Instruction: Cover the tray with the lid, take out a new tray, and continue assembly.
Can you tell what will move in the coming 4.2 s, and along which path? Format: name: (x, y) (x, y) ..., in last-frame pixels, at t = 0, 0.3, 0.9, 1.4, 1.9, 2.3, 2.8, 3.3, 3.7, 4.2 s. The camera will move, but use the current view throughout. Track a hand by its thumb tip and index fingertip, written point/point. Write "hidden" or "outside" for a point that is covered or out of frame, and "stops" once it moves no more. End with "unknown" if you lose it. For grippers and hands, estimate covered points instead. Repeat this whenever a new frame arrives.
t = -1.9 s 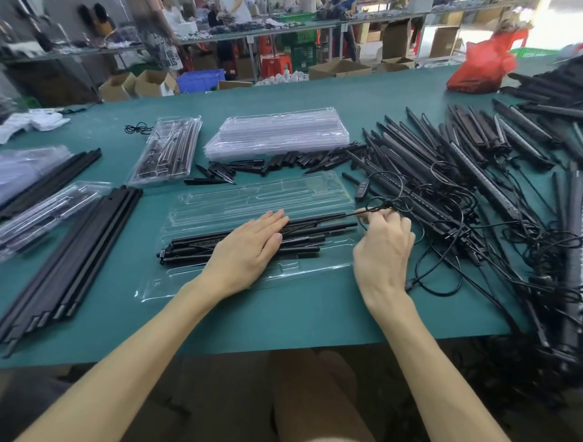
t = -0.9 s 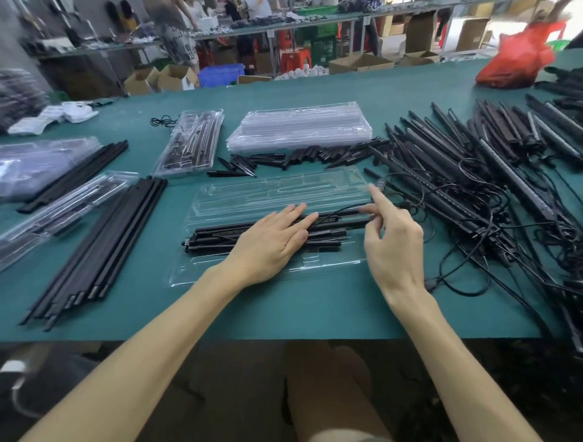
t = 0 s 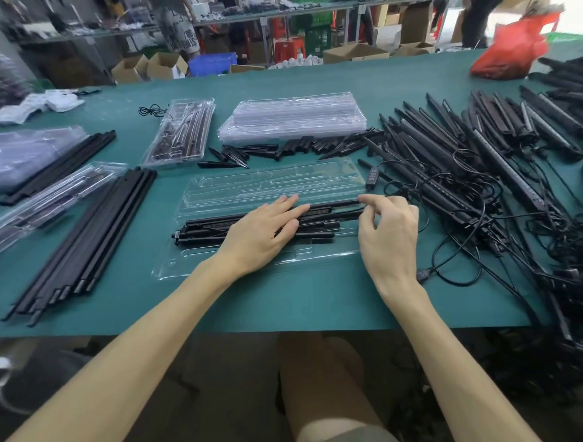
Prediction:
black USB cable with inline controller: (373, 178) (372, 178) (342, 187) (326, 190) (322, 190) (315, 195) (343, 169) (362, 119) (275, 214) (274, 212)
left hand: (294, 219)/(307, 202) (294, 219)/(307, 202) (293, 220)/(306, 204) (279, 194)/(299, 210) (289, 225)/(293, 220) (291, 229)/(289, 226) (294, 220)/(296, 221) (303, 223)/(302, 221) (296, 229)/(304, 218) (298, 228)/(300, 212)
right hand: (372, 205)/(362, 196) (384, 194)/(384, 182) (343, 225)/(326, 213) (332, 241)/(311, 230) (338, 207)/(328, 206) (329, 218)/(316, 216) (366, 206)/(356, 184) (382, 171)/(377, 138) (324, 228)/(300, 222) (322, 219)/(327, 215)

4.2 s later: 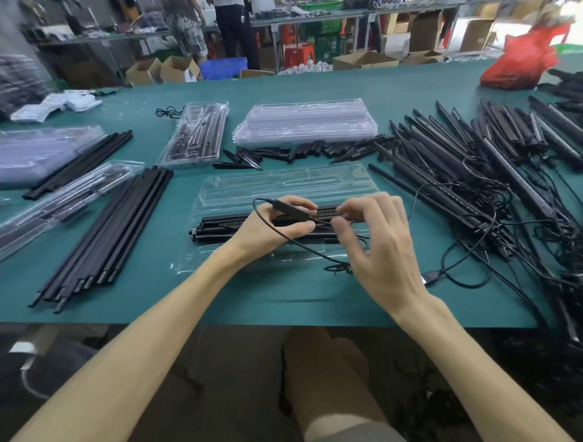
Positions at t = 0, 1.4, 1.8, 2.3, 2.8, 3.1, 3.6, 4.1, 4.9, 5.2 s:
black USB cable with inline controller: (291, 211) (268, 207) (272, 213) (268, 211) (264, 204) (266, 203) (265, 208) (264, 201) (258, 170) (277, 152)
left hand: (312, 227)/(315, 211) (290, 189)/(311, 220) (302, 203)/(315, 231) (296, 196)/(308, 221) (293, 195)/(304, 215) (290, 189)/(305, 215) (298, 196)/(306, 207) (293, 201)/(297, 195) (267, 156)/(289, 152) (290, 165)/(309, 127)
right hand: (338, 217)/(342, 214) (350, 189)/(346, 187) (308, 203)/(313, 185) (293, 226)/(301, 219) (364, 214)/(356, 201) (374, 214)/(374, 185) (361, 213)/(360, 190) (379, 236)/(354, 224) (378, 215)/(364, 215) (369, 197)/(361, 210)

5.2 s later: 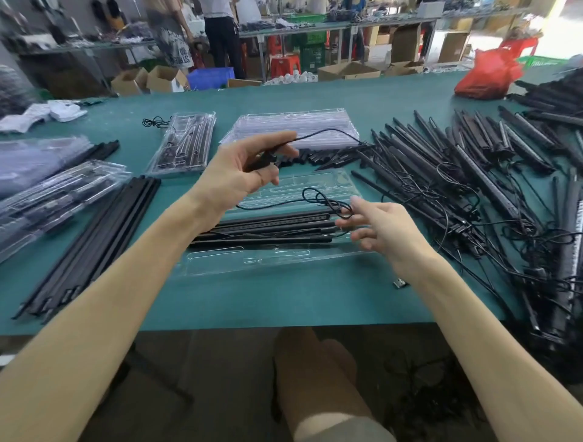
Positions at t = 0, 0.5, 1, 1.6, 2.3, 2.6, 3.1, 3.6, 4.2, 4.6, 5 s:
black USB cable with inline controller: (261, 162) (263, 211) (261, 207) (266, 219) (272, 256) (278, 257) (281, 257) (282, 257) (295, 258) (277, 258) (276, 257)
left hand: (274, 174)/(290, 139) (279, 219)/(291, 217) (241, 217)/(260, 221) (263, 239)/(267, 213) (258, 260)/(274, 247) (269, 259)/(283, 245) (276, 261)/(274, 253) (271, 256)/(274, 253) (317, 242)/(314, 226) (285, 184)/(282, 179) (202, 198)/(197, 201)
right hand: (350, 203)/(342, 215) (347, 217)/(343, 214) (358, 220)/(360, 203) (322, 243)/(319, 260) (329, 239)/(324, 241) (327, 243)/(320, 248) (322, 248)/(317, 252) (317, 248)/(311, 255) (310, 257)/(308, 260) (331, 237)/(313, 256) (323, 246)/(309, 259)

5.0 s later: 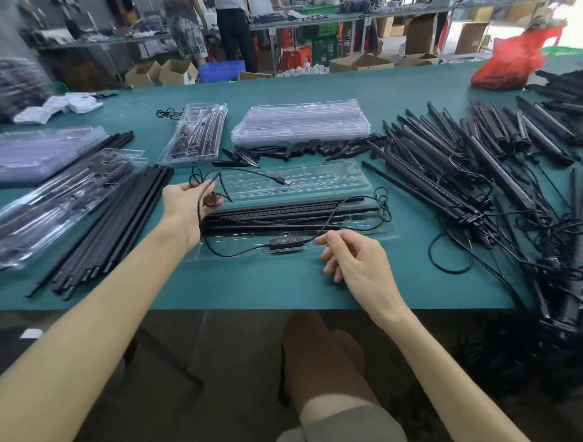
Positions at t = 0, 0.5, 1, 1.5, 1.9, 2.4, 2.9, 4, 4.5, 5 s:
black USB cable with inline controller: (286, 243) (287, 245) (295, 242) (299, 235) (300, 235) (296, 237) stops
left hand: (214, 185)/(209, 188) (237, 171)/(249, 160) (328, 216)/(330, 207) (336, 224)/(343, 221) (339, 232)/(336, 223) (335, 220)/(329, 228) (331, 221)/(329, 226) (331, 215)/(331, 220) (335, 209)/(332, 226) (347, 235)/(335, 232)
right hand: (332, 232)/(318, 245) (329, 237)/(316, 247) (347, 224)/(345, 222) (394, 200)/(394, 203) (396, 204)/(407, 215) (379, 178)/(377, 179) (365, 206)/(364, 191) (344, 218)/(355, 221) (344, 223)/(361, 229) (353, 241)/(349, 226)

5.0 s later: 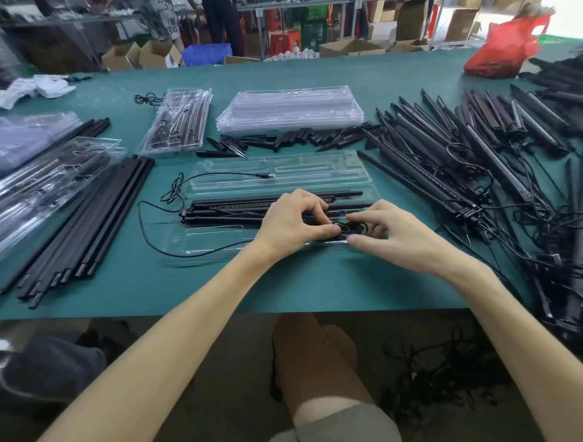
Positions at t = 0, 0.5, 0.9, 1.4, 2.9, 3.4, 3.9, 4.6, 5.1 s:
black USB cable with inline controller: (284, 235) (284, 235) (284, 236) (285, 235) (272, 245) (276, 246) (279, 247) (275, 244) (274, 240)
clear plastic tray with hinged lid: (277, 202) (277, 202) (277, 202) (277, 202) (277, 202) (277, 202) (279, 198) (271, 190) (268, 217)
left hand: (341, 231)/(329, 227) (320, 232)/(328, 228) (324, 228)/(333, 215) (343, 225)/(340, 221) (329, 226)/(322, 219) unknown
right hand: (348, 237)/(344, 221) (355, 227)/(347, 218) (354, 231)/(348, 218) (353, 230)/(348, 217) (250, 184)/(253, 180) (199, 183)/(183, 168) (279, 159)/(298, 155) (273, 132)/(292, 112) (279, 210)/(289, 204)

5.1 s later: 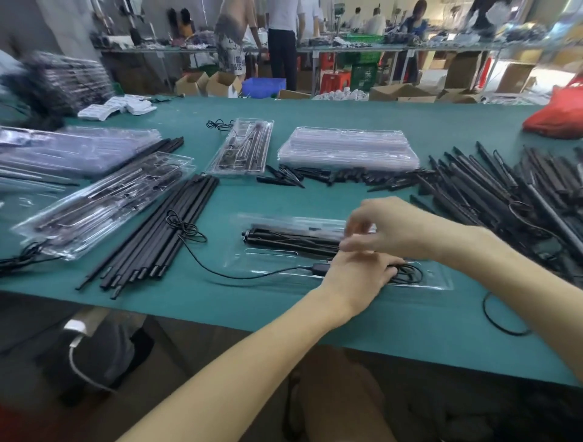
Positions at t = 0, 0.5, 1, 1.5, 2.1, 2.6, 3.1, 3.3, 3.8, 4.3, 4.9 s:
left hand: (393, 262)/(396, 253) (388, 274)/(387, 261) (357, 298)/(366, 284) (337, 237)/(333, 215) stops
right hand: (339, 244)/(347, 239) (366, 255)/(360, 251) (363, 265)/(360, 259) (365, 266)/(362, 262) (437, 256)/(440, 274) (431, 266)/(428, 278) (430, 272)/(428, 281) stops

